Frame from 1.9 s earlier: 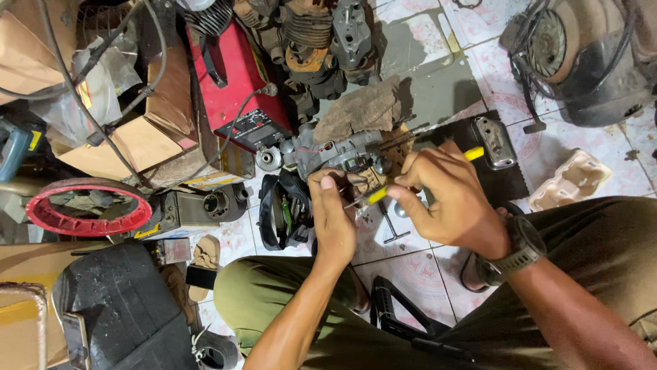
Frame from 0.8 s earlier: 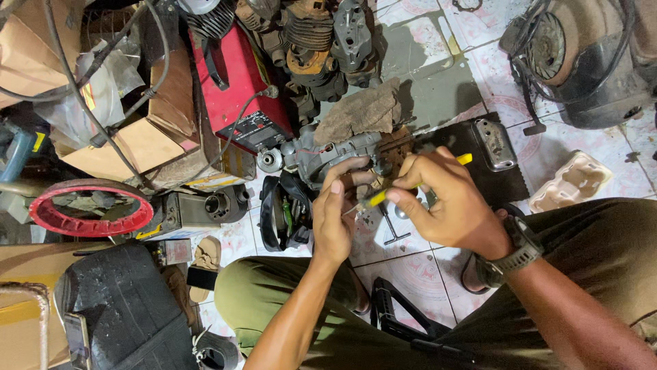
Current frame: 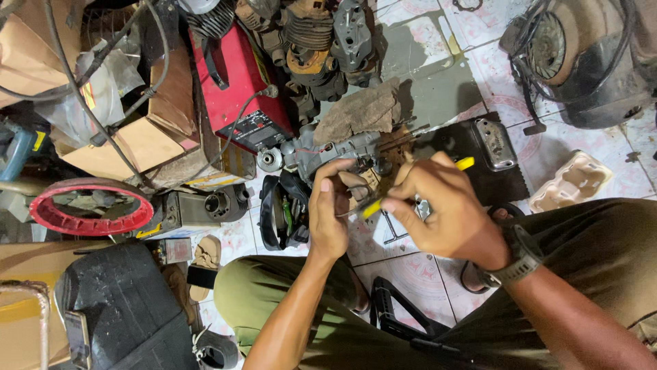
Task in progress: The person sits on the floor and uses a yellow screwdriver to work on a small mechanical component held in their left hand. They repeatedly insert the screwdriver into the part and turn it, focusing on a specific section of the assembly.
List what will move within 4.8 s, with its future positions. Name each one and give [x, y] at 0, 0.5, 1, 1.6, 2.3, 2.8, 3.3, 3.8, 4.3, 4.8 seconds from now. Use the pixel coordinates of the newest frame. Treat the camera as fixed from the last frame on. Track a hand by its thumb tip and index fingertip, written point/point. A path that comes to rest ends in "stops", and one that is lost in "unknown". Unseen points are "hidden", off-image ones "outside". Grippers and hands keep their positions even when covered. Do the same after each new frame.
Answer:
left hand: [321, 183]/[349, 161] [317, 184]/[345, 162] [314, 184]/[345, 162] [312, 187]/[343, 169] [308, 190]/[336, 173] [309, 188]/[334, 171] [309, 188]/[333, 171] [310, 190]/[330, 171] [316, 180]/[345, 162] [330, 171]/[366, 167]
right hand: [384, 205]/[400, 201] [387, 199]/[404, 197] [387, 198]/[402, 196] [382, 202]/[397, 202] [385, 204]/[399, 200] [388, 197]/[402, 194] [391, 192]/[406, 192] [389, 194]/[404, 194] [389, 211]/[388, 169] [393, 191]/[383, 186]

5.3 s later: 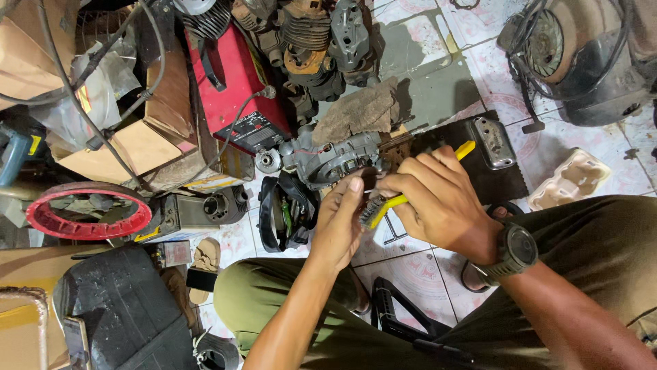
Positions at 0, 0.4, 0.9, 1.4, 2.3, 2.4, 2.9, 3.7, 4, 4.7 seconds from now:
yellow-handled wire brush: [417, 189] [439, 167] [429, 172] [432, 172] [429, 177] [439, 167] [434, 173] [432, 175] [435, 173] [425, 187]
thin metal piston rings: [365, 189] [357, 182] [349, 188] stops
left hand: [357, 183]/[373, 171] [339, 184]/[354, 164] [321, 190]/[352, 171] [324, 195]/[353, 176] [320, 194]/[351, 176] [313, 188]/[349, 171] [318, 182]/[357, 159] [318, 188]/[358, 161] [315, 190]/[356, 163] [316, 192]/[361, 166]
right hand: [389, 186]/[385, 190] [409, 187]/[419, 153] [406, 189]/[411, 180] [409, 185]/[418, 182] [400, 192]/[410, 187] [409, 178]/[415, 176] [403, 186]/[410, 183] [398, 191]/[410, 190] [402, 189]/[414, 188] [391, 206]/[403, 207]

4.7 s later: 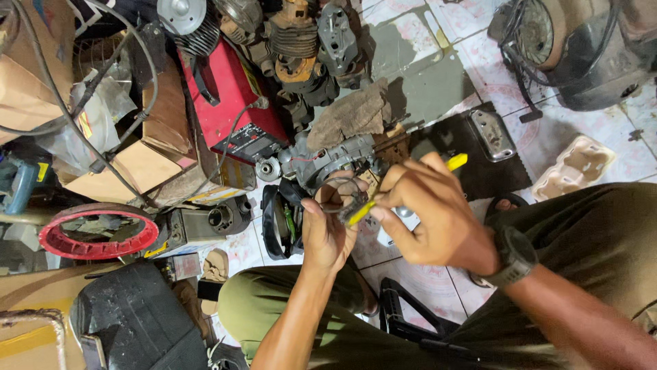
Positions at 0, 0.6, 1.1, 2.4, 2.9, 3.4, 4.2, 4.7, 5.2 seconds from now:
yellow-handled wire brush: [406, 190] [411, 181] [406, 189] [401, 193] [392, 198] [392, 203] [394, 191] [397, 191] [408, 179]
thin metal piston rings: [338, 195] [333, 194] [336, 195] [343, 202] [352, 212] stops
left hand: [305, 200]/[349, 170] [298, 200]/[343, 171] [303, 201]/[345, 170] [366, 230]/[322, 163] [372, 239]/[342, 180] [366, 242]/[344, 183] [376, 243]/[349, 188] stops
right hand: [373, 210]/[385, 211] [379, 200]/[395, 200] [374, 210]/[385, 209] [377, 205]/[381, 205] [371, 211]/[378, 213] [366, 214]/[384, 225] [369, 208]/[383, 217] [374, 211]/[383, 217] [382, 199]/[394, 203]

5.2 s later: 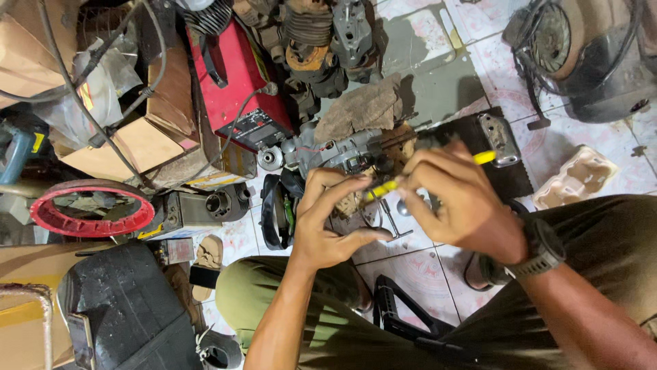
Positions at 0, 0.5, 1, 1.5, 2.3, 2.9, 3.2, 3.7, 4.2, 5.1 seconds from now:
yellow-handled wire brush: [429, 175] [427, 176] [414, 189] [419, 185] [434, 172] [430, 175] [425, 180] [440, 171] [432, 176] [429, 176]
left hand: [390, 236]/[368, 178] [392, 241]/[368, 183] [392, 239]/[374, 184] [391, 238]/[377, 187] [387, 229]/[374, 186] [390, 226]/[370, 177] [391, 226]/[374, 181] [386, 229]/[371, 184] [388, 227]/[375, 184] [393, 226]/[384, 180]
right hand: [400, 194]/[413, 198] [402, 193]/[413, 199] [388, 205]/[402, 214] [395, 203]/[407, 208] [405, 191]/[416, 196] [405, 194]/[415, 199] [403, 200]/[410, 206] [410, 189]/[421, 195] [403, 196]/[417, 204] [401, 190]/[408, 195]

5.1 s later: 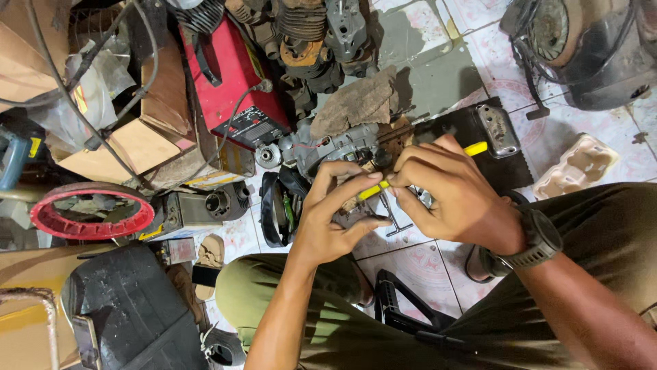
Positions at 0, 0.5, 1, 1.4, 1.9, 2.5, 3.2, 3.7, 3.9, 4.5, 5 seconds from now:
yellow-handled wire brush: [422, 171] [431, 165] [423, 171] [424, 169] [418, 173] [416, 172] [438, 161] [433, 163] [424, 170] [424, 170] [419, 176]
left hand: [388, 222]/[377, 176] [384, 214]/[373, 169] [392, 222]/[374, 168] [390, 217]/[355, 153] [388, 220]/[339, 158] [385, 214]/[339, 163] [384, 213]/[362, 169] [386, 212]/[375, 178] [386, 214]/[376, 180] stops
right hand: [394, 186]/[402, 190] [404, 177]/[411, 185] [399, 185]/[406, 193] [398, 184]/[407, 192] [396, 189]/[403, 193] [394, 188]/[403, 196] [410, 175]/[417, 181] [404, 178]/[416, 189] [402, 185]/[413, 193] [400, 187]/[410, 196] [394, 193]/[406, 198]

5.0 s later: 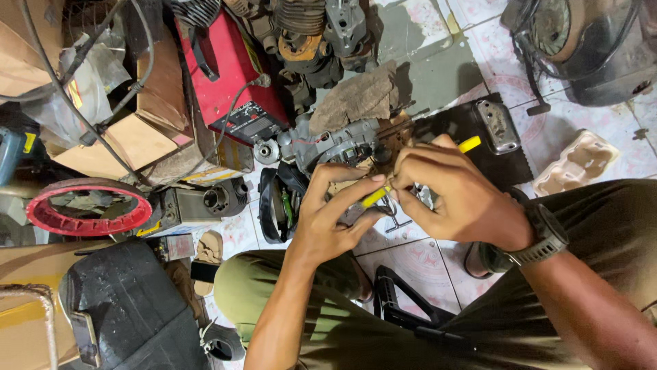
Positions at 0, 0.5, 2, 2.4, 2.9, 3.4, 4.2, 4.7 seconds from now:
yellow-handled wire brush: [420, 172] [425, 165] [423, 166] [419, 170] [433, 157] [429, 159] [418, 170] [429, 160]
left hand: [385, 211]/[380, 179] [382, 212]/[378, 181] [383, 206]/[380, 170] [394, 214]/[381, 169] [388, 215]/[336, 150] [391, 214]/[343, 154] [386, 208]/[348, 157] [383, 210]/[350, 156]
right hand: [395, 189]/[407, 194] [401, 181]/[413, 187] [400, 181]/[402, 178] [398, 183]/[405, 187] [406, 170]/[413, 174] [403, 177]/[412, 183] [394, 189]/[405, 189] [402, 177]/[413, 179]

